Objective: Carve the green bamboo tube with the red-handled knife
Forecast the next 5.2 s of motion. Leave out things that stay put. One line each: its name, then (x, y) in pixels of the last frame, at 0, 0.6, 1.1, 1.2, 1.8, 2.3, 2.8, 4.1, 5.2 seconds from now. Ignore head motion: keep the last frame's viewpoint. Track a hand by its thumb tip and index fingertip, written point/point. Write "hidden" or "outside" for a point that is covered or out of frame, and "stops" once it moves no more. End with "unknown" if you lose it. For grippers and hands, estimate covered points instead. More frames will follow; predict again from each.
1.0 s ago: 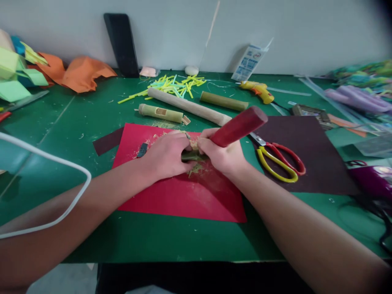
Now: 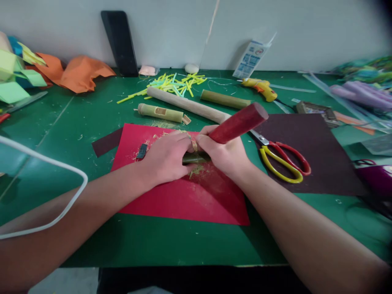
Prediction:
red-handled carving knife: (233, 127) (232, 129) (242, 128) (238, 127) (230, 132) (224, 132) (241, 129) (234, 130) (236, 130)

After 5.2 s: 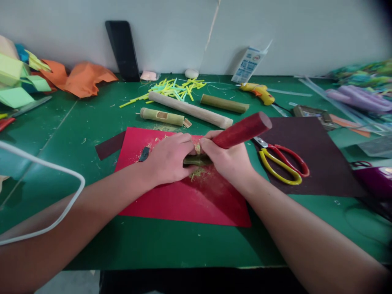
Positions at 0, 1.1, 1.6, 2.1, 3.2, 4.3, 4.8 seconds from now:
red-handled carving knife: (236, 134) (237, 143) (239, 140) (225, 148) (234, 135) (239, 132) (234, 134)

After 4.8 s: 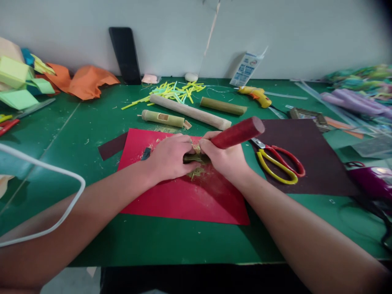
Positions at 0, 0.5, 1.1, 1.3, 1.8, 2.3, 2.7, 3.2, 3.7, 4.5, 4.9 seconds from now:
red-handled carving knife: (232, 136) (235, 134) (240, 134) (241, 135) (239, 136) (233, 121) (235, 122) (236, 125) (235, 132) (230, 128) (227, 128)
right hand: (202, 143)/(207, 152) (204, 141)/(207, 151) (207, 147)/(212, 156) (206, 140)/(211, 151) (208, 139)/(205, 134) (203, 132)/(209, 137) (206, 132)/(211, 140) (204, 132)/(211, 141) (201, 137)/(207, 143) (205, 138)/(213, 146) (202, 141)/(214, 149)

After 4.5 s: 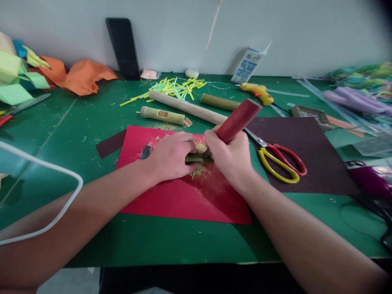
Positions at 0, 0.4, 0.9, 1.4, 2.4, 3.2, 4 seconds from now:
right hand: (206, 135)/(215, 145) (204, 138)/(216, 147) (208, 140)/(213, 149) (209, 141)/(214, 150) (206, 143)/(213, 151) (208, 139)/(212, 148) (207, 138)/(215, 147)

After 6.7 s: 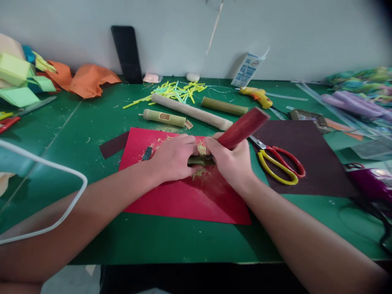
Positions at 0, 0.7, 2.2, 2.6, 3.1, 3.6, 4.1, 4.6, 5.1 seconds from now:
red-handled carving knife: (237, 132) (236, 132) (232, 135) (241, 136) (238, 142) (232, 139) (239, 136) (241, 136) (232, 138)
right hand: (206, 139)/(214, 152) (206, 140)/(212, 150) (203, 146)/(212, 158) (208, 143)/(217, 156) (206, 146)/(213, 160) (203, 147)/(211, 159) (207, 142)/(213, 154) (206, 138)/(212, 147) (203, 146)/(210, 156)

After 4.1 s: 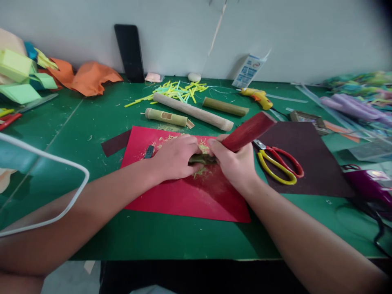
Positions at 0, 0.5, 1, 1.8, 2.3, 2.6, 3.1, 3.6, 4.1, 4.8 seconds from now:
red-handled carving knife: (241, 136) (243, 136) (233, 138) (239, 139) (239, 138) (246, 136) (240, 139) (241, 137) stops

